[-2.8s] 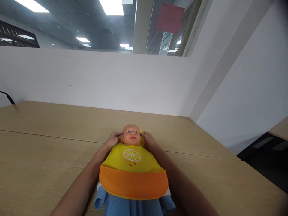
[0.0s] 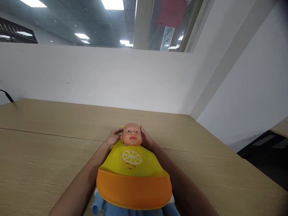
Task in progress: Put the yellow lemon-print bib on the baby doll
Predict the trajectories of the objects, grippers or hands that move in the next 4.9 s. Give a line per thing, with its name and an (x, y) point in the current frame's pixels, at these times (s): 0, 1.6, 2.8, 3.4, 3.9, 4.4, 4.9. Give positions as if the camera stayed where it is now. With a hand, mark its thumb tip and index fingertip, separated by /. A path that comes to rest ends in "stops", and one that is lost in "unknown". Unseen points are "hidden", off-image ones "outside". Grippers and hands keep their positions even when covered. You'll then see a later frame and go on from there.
left hand: (126, 137)/(128, 131) (119, 135)/(118, 133) (118, 133)/(117, 136) (118, 142)/(120, 139) (118, 139)/(121, 137) (119, 132)/(118, 137) (121, 141)/(120, 140)

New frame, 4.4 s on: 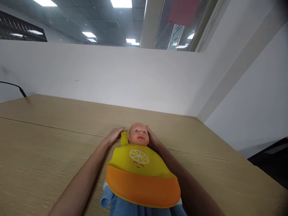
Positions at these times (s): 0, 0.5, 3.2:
left hand: (126, 130)/(125, 134) (128, 139)/(127, 138) (127, 132)/(126, 136)

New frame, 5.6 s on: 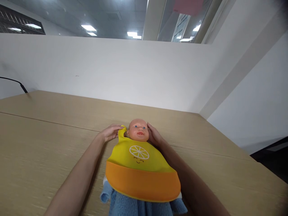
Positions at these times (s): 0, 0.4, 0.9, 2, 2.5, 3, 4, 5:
baby doll in blue outfit: (141, 180) (141, 181) (142, 180) (143, 181) (144, 180) (143, 179) (139, 171) (134, 169)
left hand: (124, 128)/(125, 129) (125, 125)/(125, 129) (123, 131)/(123, 133) (121, 133)/(123, 127) (124, 130)/(123, 125) (124, 130)/(124, 126) (125, 132)/(126, 133) (129, 134)/(128, 131)

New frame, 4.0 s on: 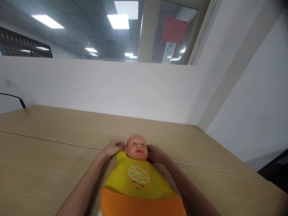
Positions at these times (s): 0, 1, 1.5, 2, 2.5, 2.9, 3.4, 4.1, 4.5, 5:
yellow lemon-print bib with orange pocket: (140, 189) (137, 187) (137, 186) (135, 186) (138, 186) (138, 187) (139, 192) (139, 190) (139, 192) (143, 210)
baby doll in blue outfit: (140, 197) (135, 193) stops
left hand: (124, 149)/(125, 150) (128, 152)/(127, 147) (129, 152)/(126, 148) (129, 153)/(126, 148) (130, 154)/(127, 150) (127, 155)/(125, 155) unknown
right hand: (147, 156)/(142, 155) (140, 154)/(135, 148) stops

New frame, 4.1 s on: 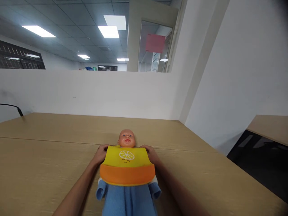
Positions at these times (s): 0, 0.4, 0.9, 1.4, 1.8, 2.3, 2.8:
left hand: (113, 152)/(116, 150) (110, 159)/(112, 150) (94, 206)/(99, 194) outside outside outside outside
right hand: (142, 153)/(138, 152) (145, 158)/(141, 151) (156, 196)/(152, 187) outside outside outside outside

